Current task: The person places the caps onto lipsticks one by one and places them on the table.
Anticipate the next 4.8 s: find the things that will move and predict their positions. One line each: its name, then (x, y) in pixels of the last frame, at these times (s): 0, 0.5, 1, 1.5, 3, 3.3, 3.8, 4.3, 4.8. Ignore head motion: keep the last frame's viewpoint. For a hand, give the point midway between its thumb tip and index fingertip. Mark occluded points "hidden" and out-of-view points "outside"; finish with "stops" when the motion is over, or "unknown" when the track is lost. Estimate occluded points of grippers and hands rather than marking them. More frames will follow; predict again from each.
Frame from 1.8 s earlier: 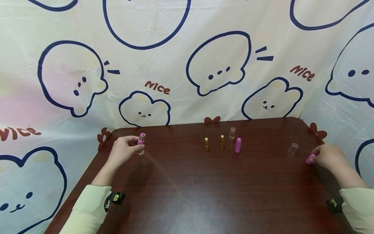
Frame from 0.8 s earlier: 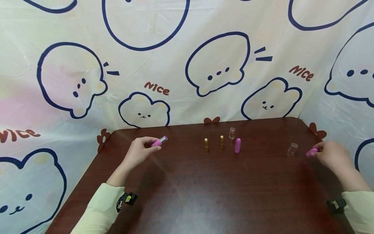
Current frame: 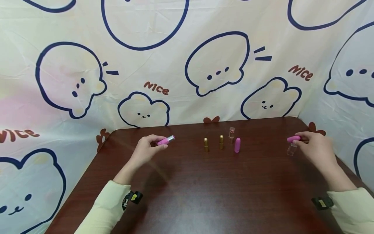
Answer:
pink lipstick base: (166, 140) (170, 139) (174, 140) (179, 139) (192, 143) stops
pink lipstick cap: (294, 139) (276, 136) (260, 135) (241, 138) (212, 142) (211, 142) (208, 143) (205, 144) (205, 145)
left hand: (163, 144) (167, 142) (171, 142) (176, 142) (189, 144) (191, 144) (192, 145) (193, 145) (194, 146)
right hand: (292, 140) (274, 136) (258, 135) (238, 138) (209, 141) (208, 142) (206, 142) (203, 143) (203, 144)

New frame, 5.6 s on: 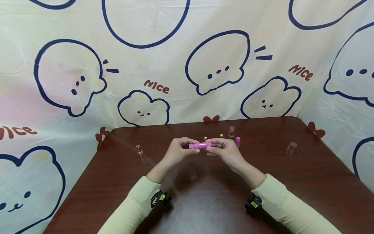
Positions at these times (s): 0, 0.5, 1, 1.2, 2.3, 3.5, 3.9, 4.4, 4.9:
pink lipstick cap: (205, 145) (205, 148) (203, 144) (202, 143) (197, 141) (195, 145) stops
left hand: (195, 147) (197, 151) (196, 150) (195, 150) (194, 148) (192, 150) (192, 151) (192, 151) (188, 152)
right hand: (203, 145) (203, 147) (214, 144) (224, 143) (271, 133) (289, 145) (287, 148) stops

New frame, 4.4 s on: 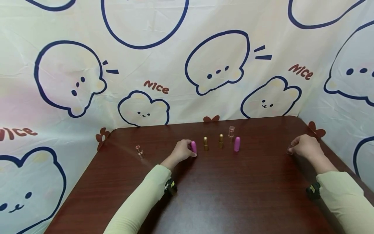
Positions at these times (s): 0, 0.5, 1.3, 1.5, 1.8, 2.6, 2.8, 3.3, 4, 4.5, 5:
clear lipstick cap: (292, 149) (289, 148) (273, 137) (271, 137) (267, 136) (258, 137) (256, 137) (247, 138) (241, 139) (237, 140) (235, 140)
left hand: (192, 151) (188, 152) (173, 158) (167, 159) (156, 160) (135, 158) (135, 157) (137, 156) (138, 154) (140, 155) (143, 151)
right hand: (287, 149) (285, 147) (271, 137) (269, 135) (265, 135) (257, 135) (255, 136) (246, 137) (239, 138) (235, 139) (233, 139)

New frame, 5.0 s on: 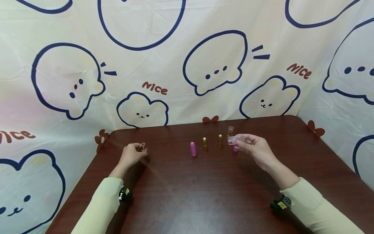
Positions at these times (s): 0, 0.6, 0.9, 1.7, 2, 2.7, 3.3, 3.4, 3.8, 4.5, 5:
rose-gold lipstick base: (144, 148) (153, 143) (162, 142) (179, 143) (184, 143) (193, 144) (196, 146) (197, 147) (197, 147) (197, 150) (197, 150)
clear lipstick cap: (234, 140) (230, 140) (228, 140) (219, 140) (216, 141) (211, 143) (206, 145) (206, 145) (206, 145) (206, 147) (202, 146)
left hand: (142, 152) (151, 148) (159, 147) (175, 147) (180, 147) (190, 147) (195, 149) (196, 148) (196, 149) (197, 152) (193, 154)
right hand: (232, 139) (228, 139) (226, 139) (217, 139) (214, 140) (209, 142) (205, 144) (204, 144) (204, 145) (202, 148) (202, 148)

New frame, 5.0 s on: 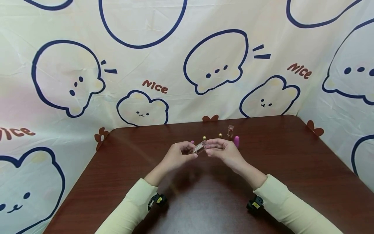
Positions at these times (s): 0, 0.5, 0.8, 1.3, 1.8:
rose-gold lipstick base: (198, 149) (185, 149) (184, 150) (184, 154) hidden
clear lipstick cap: (202, 145) (186, 143) (184, 145) (183, 149) hidden
left hand: (193, 153) (183, 152) (182, 154) (181, 156) unknown
right hand: (203, 147) (209, 144) stops

